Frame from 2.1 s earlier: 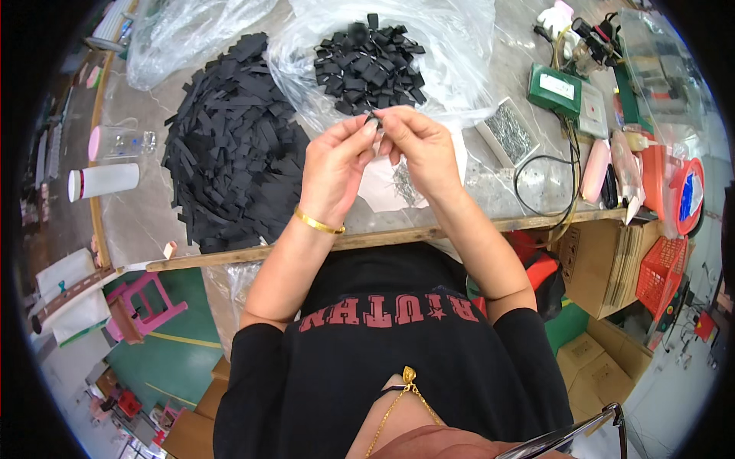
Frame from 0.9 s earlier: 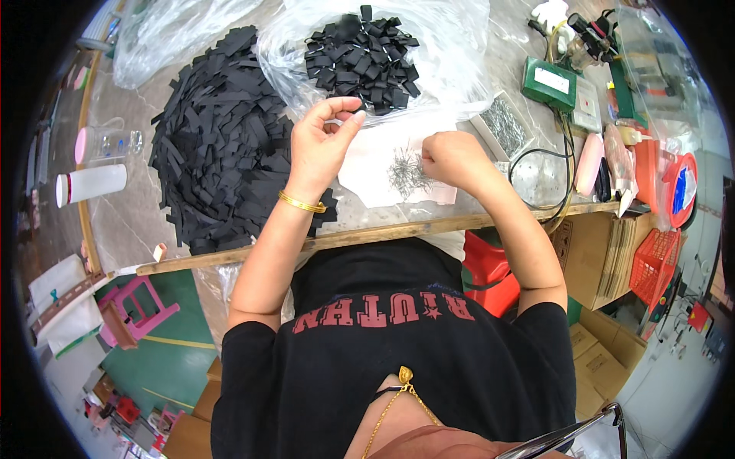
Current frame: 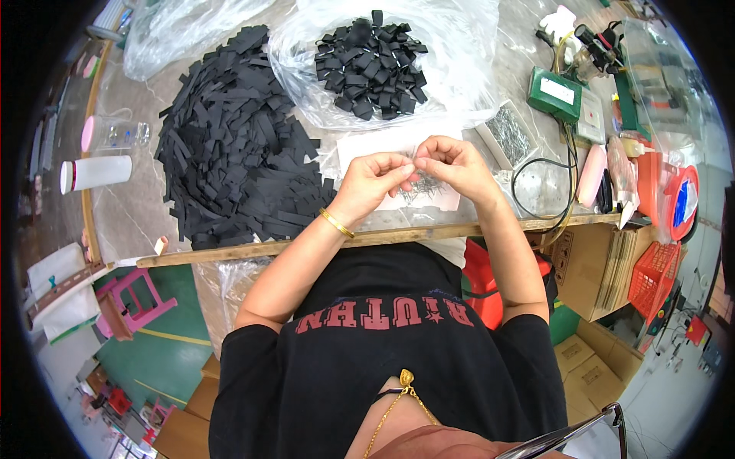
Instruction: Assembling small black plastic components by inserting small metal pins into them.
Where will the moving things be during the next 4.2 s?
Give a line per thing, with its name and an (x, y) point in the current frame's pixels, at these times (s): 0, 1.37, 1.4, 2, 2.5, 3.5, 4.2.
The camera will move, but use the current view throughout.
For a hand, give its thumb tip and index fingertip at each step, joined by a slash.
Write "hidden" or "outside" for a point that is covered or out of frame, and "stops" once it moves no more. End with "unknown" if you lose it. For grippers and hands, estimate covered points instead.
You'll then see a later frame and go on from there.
small black strip: hidden hidden hidden (301, 150) (325, 148) (331, 146) (331, 159)
small metal pin: (413, 164) hidden hidden hidden hidden hidden (332, 148)
left hand: (408, 169)/(414, 168) (301, 145)/(306, 139) (301, 146)/(304, 140) (297, 155)/(297, 147) (317, 151)/(321, 142) (321, 159)/(325, 147) (323, 157)/(327, 151)
right hand: (421, 162)/(415, 158) (380, 167)/(373, 164) (376, 167)/(371, 163) (340, 174)/(330, 172) (337, 163)/(335, 159) (338, 160)/(339, 155) (343, 147)/(341, 141)

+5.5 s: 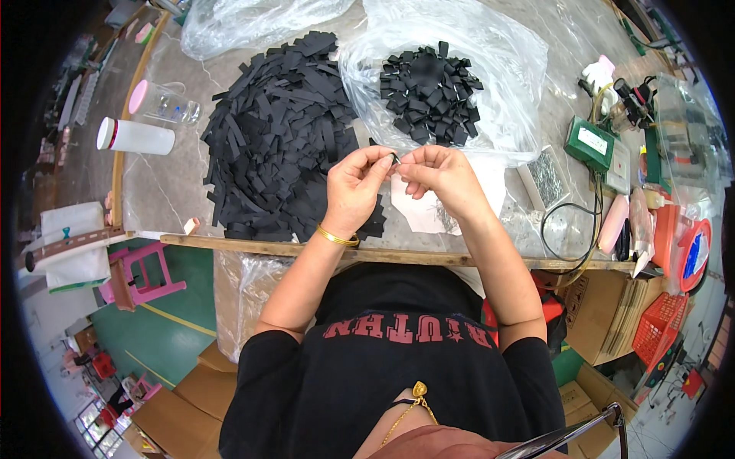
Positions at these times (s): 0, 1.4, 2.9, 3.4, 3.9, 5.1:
small metal pin: hidden hidden hidden hidden (457, 187) (435, 178)
left hand: (387, 160)/(391, 152) (392, 162)/(394, 157) (437, 94)/(420, 67) (419, 130)/(415, 113) (442, 191)/(445, 176) (431, 174)/(429, 171)
right hand: (404, 168)/(403, 165) (409, 166)/(408, 165) (488, 200)/(487, 199) (482, 205)/(482, 202) (464, 194)/(462, 192) (437, 186)/(437, 185)

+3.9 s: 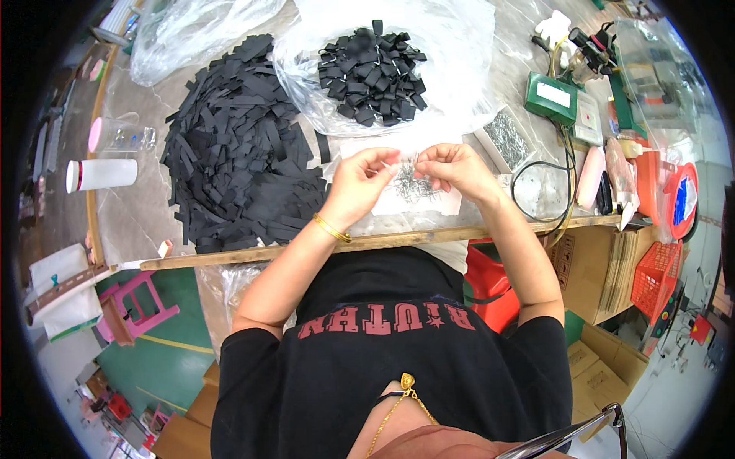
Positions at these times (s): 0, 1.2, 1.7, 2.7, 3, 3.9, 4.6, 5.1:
small metal pin: (411, 163) (385, 158) (377, 156) (375, 145) (380, 148) (363, 145) (373, 147) (377, 143)
left hand: (396, 170)/(398, 154) (380, 154)/(378, 152) (376, 160)/(373, 159) (371, 143)/(385, 143) (375, 148)/(391, 145) (355, 147)/(350, 147) (367, 166)/(377, 150) (303, 144)/(292, 136)
right hand: (420, 170)/(418, 167) (389, 166)/(390, 165) (380, 170)/(376, 163) (390, 154)/(393, 146) (393, 156)/(396, 150) (381, 153)/(379, 145) (380, 143)/(381, 139) (383, 146)/(382, 139)

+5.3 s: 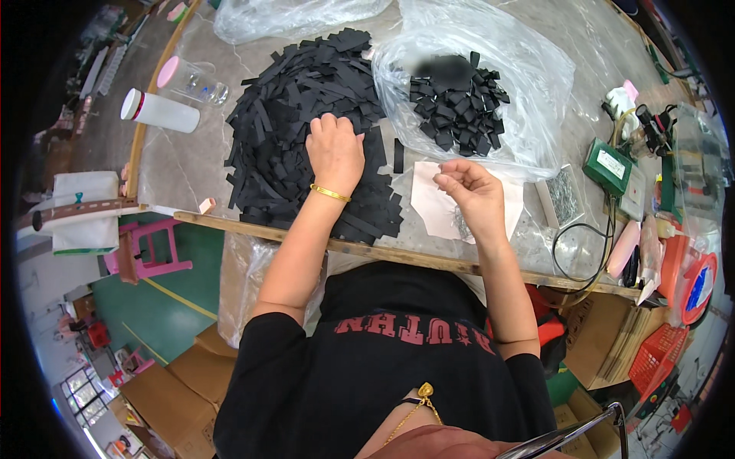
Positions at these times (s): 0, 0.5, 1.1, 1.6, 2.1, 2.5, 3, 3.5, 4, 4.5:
small black strip: hidden (412, 166) (424, 166) (423, 174) (429, 161) (427, 159) (425, 162) (428, 165) stops
left hand: (357, 134)/(349, 132) (412, 158)/(412, 154) (415, 163)/(420, 158) (415, 168)/(420, 163) (431, 166)/(432, 154) (421, 159)/(425, 153) (420, 162)/(424, 156) (423, 166)/(427, 160) (430, 168)/(428, 161) (428, 163)/(431, 159)
right hand: (441, 177)/(442, 170) (432, 190)/(430, 185) (433, 179)/(434, 175) (439, 176)/(440, 170) (442, 161)/(442, 161) (441, 170)/(436, 169) (436, 173)/(431, 172) (440, 176)/(436, 175) (438, 172)/(436, 170) (442, 175)/(441, 170)

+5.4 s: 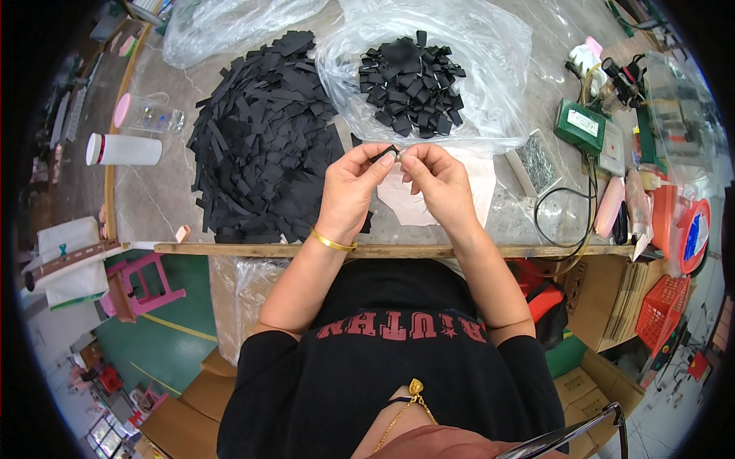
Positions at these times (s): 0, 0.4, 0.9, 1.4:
small black strip: (386, 153) (387, 153) (395, 153) (415, 115)
left hand: (390, 158)/(393, 148) (389, 161)/(391, 150) (392, 158)/(401, 152) (417, 121)/(415, 112)
right hand: (406, 157)/(402, 160) (403, 158)/(401, 161) (411, 159)/(403, 152) (464, 149)/(457, 145)

